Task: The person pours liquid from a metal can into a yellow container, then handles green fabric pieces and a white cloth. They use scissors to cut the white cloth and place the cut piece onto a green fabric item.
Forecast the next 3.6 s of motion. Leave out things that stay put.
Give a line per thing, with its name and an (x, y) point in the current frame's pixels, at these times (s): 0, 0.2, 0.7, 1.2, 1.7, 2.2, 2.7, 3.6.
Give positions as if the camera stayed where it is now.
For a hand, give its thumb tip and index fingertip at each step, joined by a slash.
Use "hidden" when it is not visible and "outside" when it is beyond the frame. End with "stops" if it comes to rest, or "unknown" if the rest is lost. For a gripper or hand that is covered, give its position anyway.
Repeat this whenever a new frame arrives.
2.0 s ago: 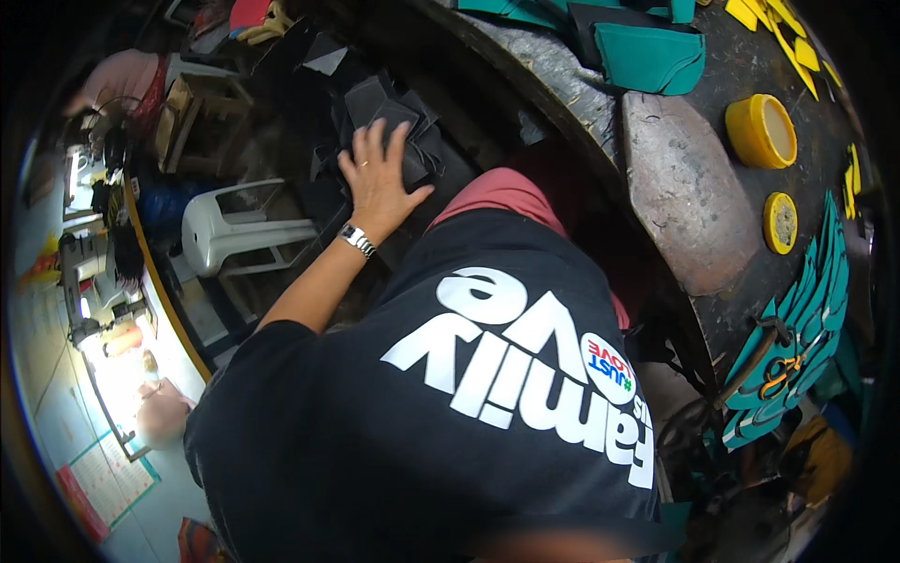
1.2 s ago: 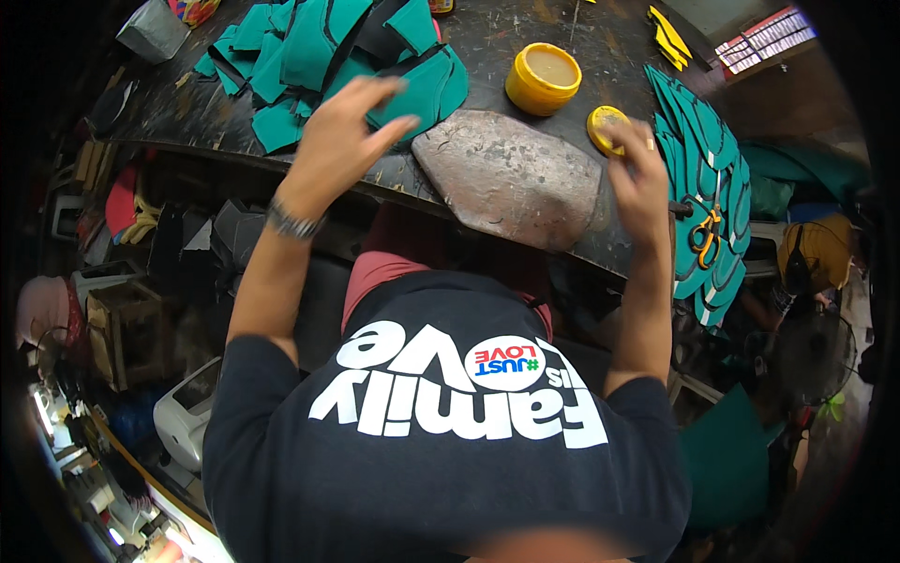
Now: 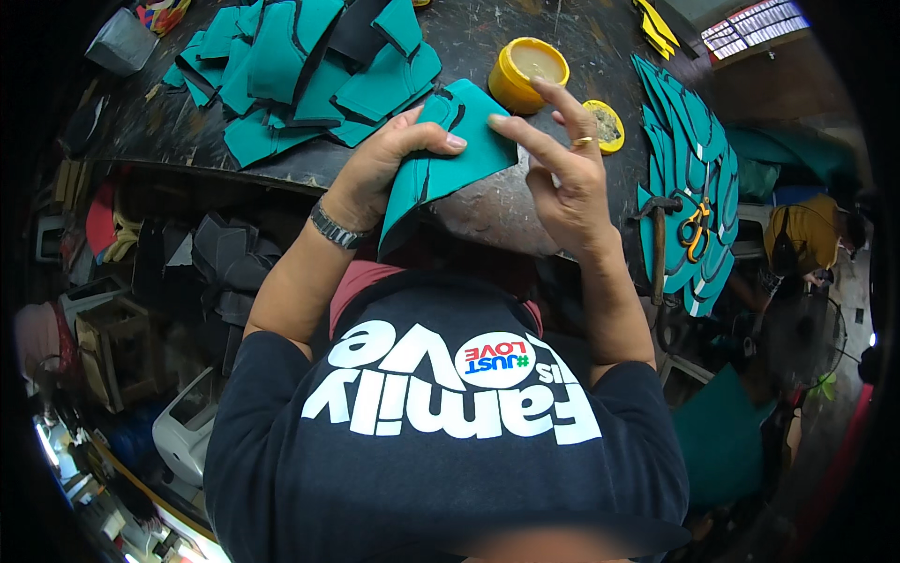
teal fabric shoe piece with black trim: (447, 149) (454, 153) (415, 130) (425, 153) (454, 159) (455, 158) (450, 155) (459, 124)
round yellow lid: (602, 127) (602, 127) (602, 127) (666, 150) (686, 196) stops
left hand: (457, 136)/(467, 121) (462, 143)/(474, 127) (411, 110)/(416, 115) (427, 144)/(441, 128) (458, 152)/(466, 133) (460, 147)/(468, 131) (455, 133)/(467, 121) (485, 173)/(498, 151)
right hand: (544, 161)/(503, 119) (545, 156)/(500, 111) (562, 161)/(564, 117) (637, 151)/(695, 127) (577, 72)/(561, 67) (542, 92)/(564, 113) (546, 157)/(488, 149) (541, 168)/(529, 124)

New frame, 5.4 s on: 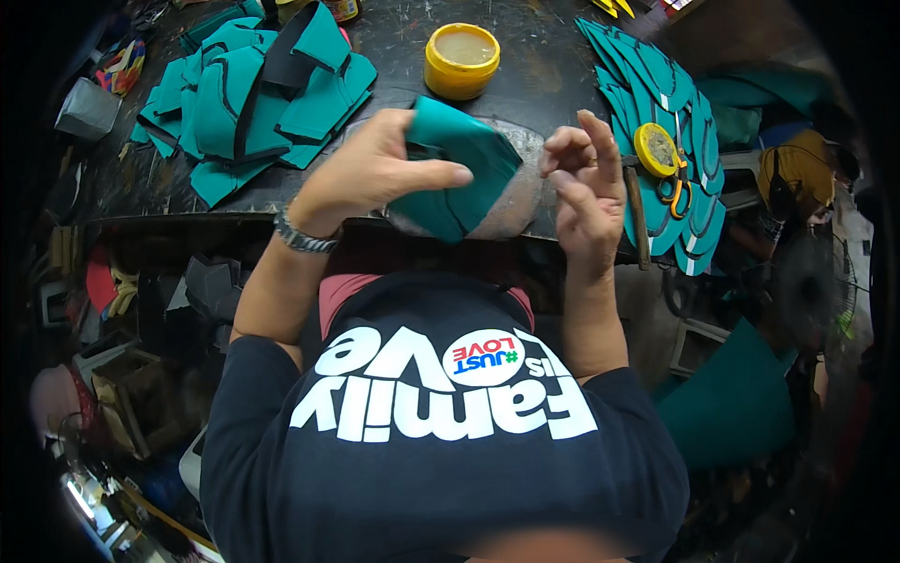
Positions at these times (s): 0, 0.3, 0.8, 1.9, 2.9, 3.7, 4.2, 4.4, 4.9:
teal fabric shoe piece with black trim: (461, 162) (481, 204) (476, 155) (417, 149) (402, 145) (398, 150) (408, 163) (402, 164) (448, 171)
left hand: (463, 183)/(475, 148) (471, 228)/(478, 194) (408, 183)/(420, 188) (440, 174)/(449, 140) (413, 167)/(426, 139) (412, 169)/(425, 144) (360, 169)/(396, 129) (428, 204)/(415, 144) (452, 190)/(456, 148)
right hand: (555, 186)/(581, 115) (531, 165)/(536, 65) (536, 162)/(569, 59) (490, 160)/(510, 69) (490, 162)/(471, 141) (487, 188)/(455, 168) (461, 190)/(501, 91) (453, 175)/(496, 90) (514, 146)/(576, 89)

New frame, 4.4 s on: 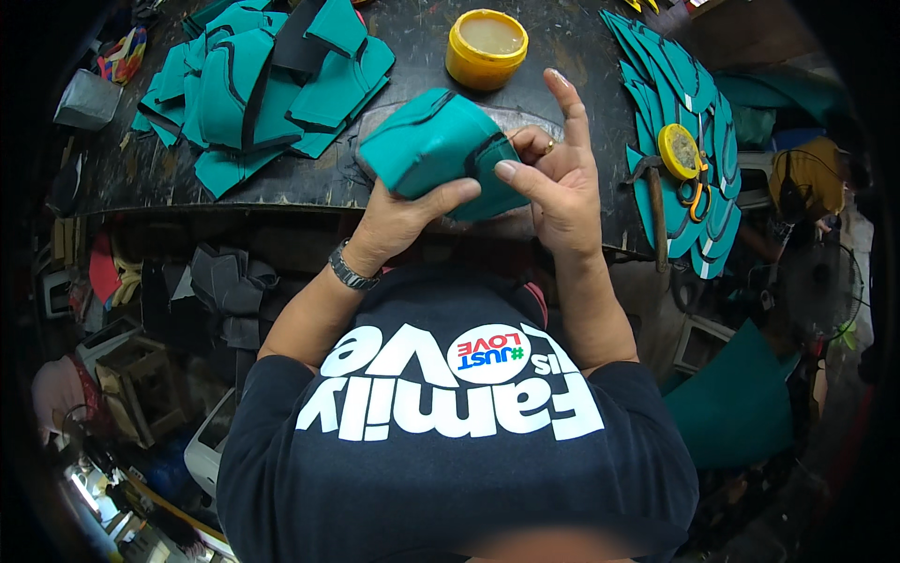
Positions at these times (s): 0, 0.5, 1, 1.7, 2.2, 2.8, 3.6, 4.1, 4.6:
teal fabric shoe piece with black trim: (442, 149) (494, 161) (572, 139) (674, 178) (702, 263) (646, 155) (651, 5) (596, 51) (581, 51)
left hand: (469, 195)/(454, 128) (498, 182)/(501, 136) (572, 151)/(582, 117) (667, 181)/(670, 159) (706, 246)/(703, 227) (632, 127)/(642, 106) (691, 24)/outside (593, 154)/(601, 113) (591, 154)/(596, 116)
right hand: (501, 165)/(546, 77) (567, 139)/(632, 84) (619, 174)/(613, 150) (714, 225)/(731, 194) (730, 301)/(763, 288) (725, 211)/(757, 188) (662, 64)/(700, 38) (600, 115)/(647, 86) (703, 157)/(743, 152)

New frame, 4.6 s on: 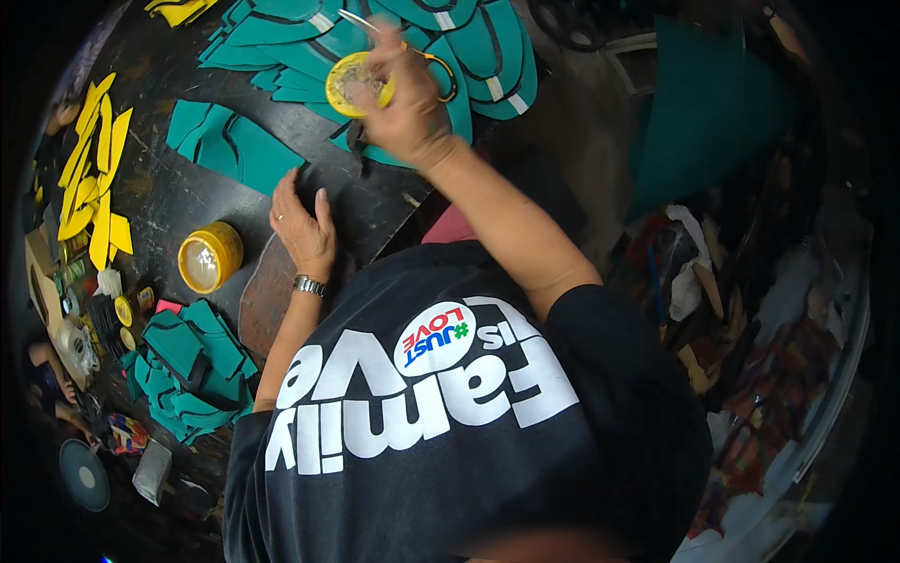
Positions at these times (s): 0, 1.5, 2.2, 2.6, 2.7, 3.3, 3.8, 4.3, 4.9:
large white cloth: (689, 267) (689, 267) (689, 267) (689, 267) (689, 267) (689, 267) (687, 251) (683, 230) (698, 290)
left hand: (326, 191)/(295, 169) (306, 193)/(274, 172) (604, 68)/(613, 65) (681, 109)/(686, 113) (685, 124)/(687, 128) (688, 223)/(684, 226) (668, 236)/(670, 237) (669, 199)/(666, 202) (673, 251)/(659, 261)
right hand: (370, 89)/(385, 35) (509, 65)/(544, 51) (607, 161)/(623, 165) (610, 218)/(625, 226) (609, 219)/(623, 229) (572, 217)/(571, 242) (555, 191)/(545, 218) (621, 194)/(607, 220) (644, 239)/(607, 249)

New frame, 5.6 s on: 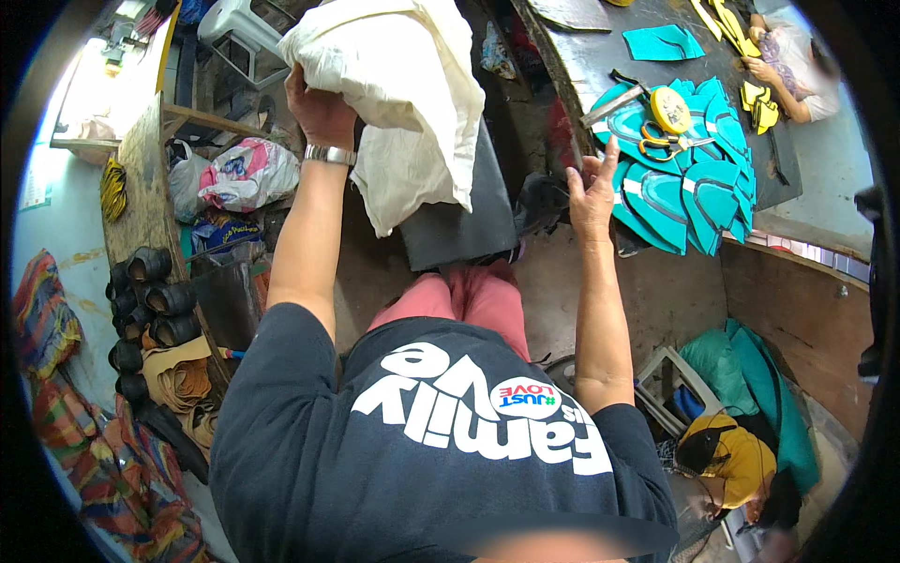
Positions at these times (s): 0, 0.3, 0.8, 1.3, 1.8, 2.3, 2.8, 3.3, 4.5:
large white cloth: (401, 99) (455, 117) (449, 114) (449, 114) (449, 114) (415, 41) outside outside outside
long black padded bench: (457, 204) (457, 204) (441, 144) (431, 153) outside stops
left hand: (284, 74)/(314, 41) (413, 111)/(375, 120) (389, 254)/(385, 289) (385, 258)/(407, 244) (363, 213)/(322, 231) (354, 28)/(345, 29) outside outside outside
right hand: (569, 173)/(614, 141) (563, 192)/(580, 147) (563, 201)/(578, 154) (575, 196)/(591, 146) (575, 185)/(599, 134) (593, 87)/(631, 57) outside outside outside

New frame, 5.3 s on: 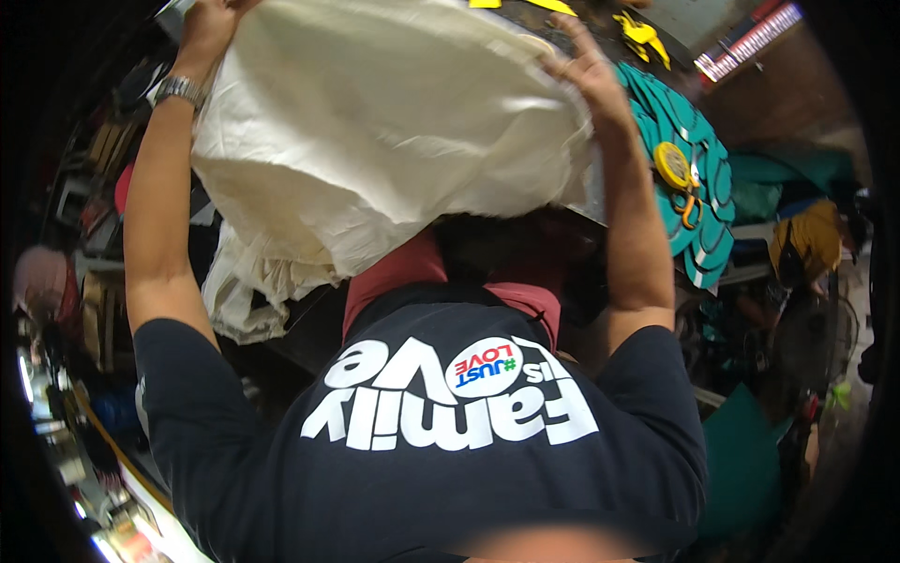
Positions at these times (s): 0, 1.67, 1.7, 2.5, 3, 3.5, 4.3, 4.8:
large white cloth: (387, 134) (394, 118) (382, 115) (385, 134) (381, 114) (359, 121) (395, 81) (395, 81)
left hand: outside/(247, 0) outside outside (274, 135)/(280, 132) (229, 67)/(225, 71) (228, 112)/(240, 111) (371, 67)/(379, 52) (526, 90)/(502, 51)
right hand: (538, 68)/(558, 14) (496, 137)/(534, 98) (501, 137)/(539, 98) outside (513, 5)/outside (382, 26)/outside (584, 92)/(632, 62) (654, 153)/(697, 141)

